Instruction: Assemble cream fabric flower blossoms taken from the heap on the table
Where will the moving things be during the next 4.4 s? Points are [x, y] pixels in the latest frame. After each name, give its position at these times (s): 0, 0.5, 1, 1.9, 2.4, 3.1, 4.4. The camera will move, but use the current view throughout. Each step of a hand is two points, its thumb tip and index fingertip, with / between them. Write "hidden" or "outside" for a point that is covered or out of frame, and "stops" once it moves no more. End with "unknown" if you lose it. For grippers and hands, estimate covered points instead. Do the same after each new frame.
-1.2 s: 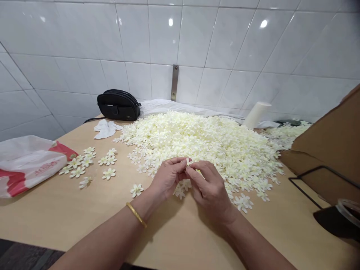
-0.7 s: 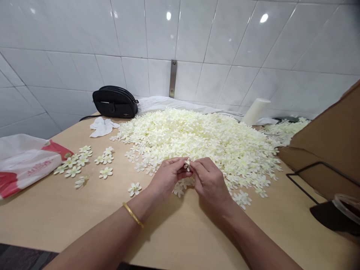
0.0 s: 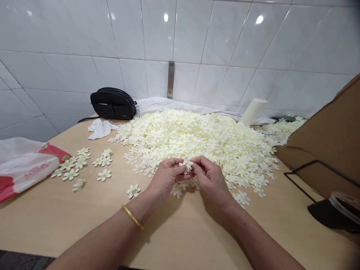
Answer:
right hand: [194, 165]/[191, 169] [228, 151]/[229, 152] [213, 139]/[213, 141] [196, 169]/[189, 172] [196, 167]/[189, 170] [195, 161]/[194, 168] [230, 143]/[227, 145]

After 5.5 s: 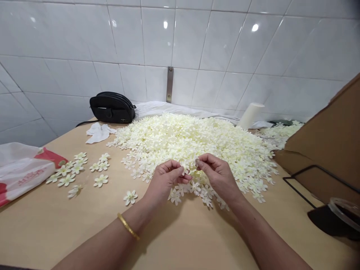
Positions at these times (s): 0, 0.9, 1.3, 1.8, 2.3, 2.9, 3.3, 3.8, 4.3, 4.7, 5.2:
right hand: [200, 161]/[198, 165] [193, 171]/[186, 171] [190, 173]/[183, 170] [189, 172]/[181, 170] [189, 174]/[180, 174] [192, 173]/[188, 180] [192, 174]/[185, 177] [201, 161]/[198, 167] [216, 152]/[211, 150] [191, 173]/[184, 169] [192, 173]/[183, 169]

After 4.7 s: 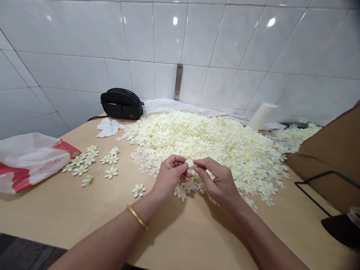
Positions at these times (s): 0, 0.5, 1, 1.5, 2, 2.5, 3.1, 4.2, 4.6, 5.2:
stack of cream fabric blossoms: [190, 165] [192, 165] [195, 170] stops
cream fabric blossom: hidden hidden hidden [200, 164] [228, 150] [228, 151] hidden hidden hidden hidden
left hand: [192, 164]/[185, 161] [194, 168]/[190, 168] [195, 168]/[191, 169] [198, 169]/[191, 170] [197, 167]/[190, 168] [200, 168]/[194, 169] [199, 165]/[192, 165] [197, 168]/[195, 171] [197, 167]/[191, 168] [197, 167]/[190, 172]
right hand: [199, 169]/[193, 166] [200, 170]/[191, 165] [200, 173]/[195, 176] [202, 163]/[201, 170] [227, 150]/[226, 156] [233, 148]/[229, 152] [242, 151]/[234, 152] [202, 169]/[197, 171] [221, 156]/[217, 158] [218, 159]/[214, 162]

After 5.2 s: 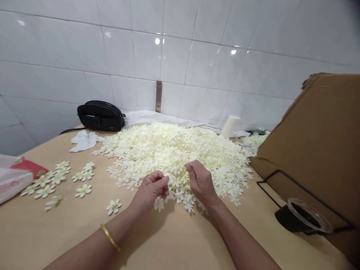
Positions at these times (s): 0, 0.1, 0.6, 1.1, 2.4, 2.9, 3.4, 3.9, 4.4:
cream fabric blossom: hidden hidden hidden hidden hidden hidden hidden [173, 177] [189, 166]
right hand: [190, 168]/[187, 171] [179, 178]/[174, 179] [172, 183]/[166, 184] [174, 182]/[174, 190] [175, 181]/[168, 177] [176, 182]/[170, 183] [176, 178]/[174, 183] [174, 176]/[174, 183] [189, 165]/[190, 171]

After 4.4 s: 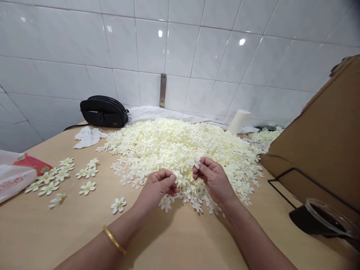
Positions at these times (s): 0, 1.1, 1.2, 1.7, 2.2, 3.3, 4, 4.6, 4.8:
left hand: [178, 176]/[175, 181] [182, 180]/[180, 184] [181, 179]/[179, 184] [178, 175]/[176, 180] [177, 174]/[174, 182] [177, 177]/[174, 178] [182, 180]/[182, 175] [183, 182]/[180, 189] [182, 179]/[178, 186]
right hand: [198, 162]/[199, 168] [184, 177]/[178, 179] [184, 176]/[179, 179] [183, 174]/[182, 180] [204, 159]/[200, 157] [183, 174]/[181, 178] [181, 175]/[186, 186] [181, 173]/[185, 187] [187, 172]/[183, 172]

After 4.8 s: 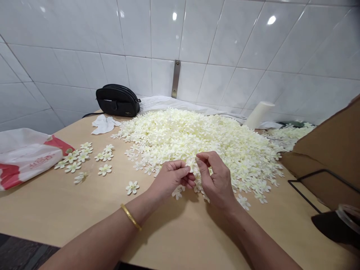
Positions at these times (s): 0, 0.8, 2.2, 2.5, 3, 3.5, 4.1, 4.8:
left hand: [195, 168]/[190, 175] [196, 170]/[194, 176] [191, 163]/[191, 167] [192, 168]/[193, 173] [188, 168]/[185, 172] [187, 165]/[182, 170] [191, 170]/[191, 175] [187, 169]/[186, 174]
right hand: [201, 162]/[197, 162] [197, 165]/[192, 170] [197, 167]/[189, 161] [197, 172]/[187, 171] [194, 169]/[188, 172] [200, 165]/[193, 159] [192, 170]/[185, 175] [200, 160]/[195, 163]

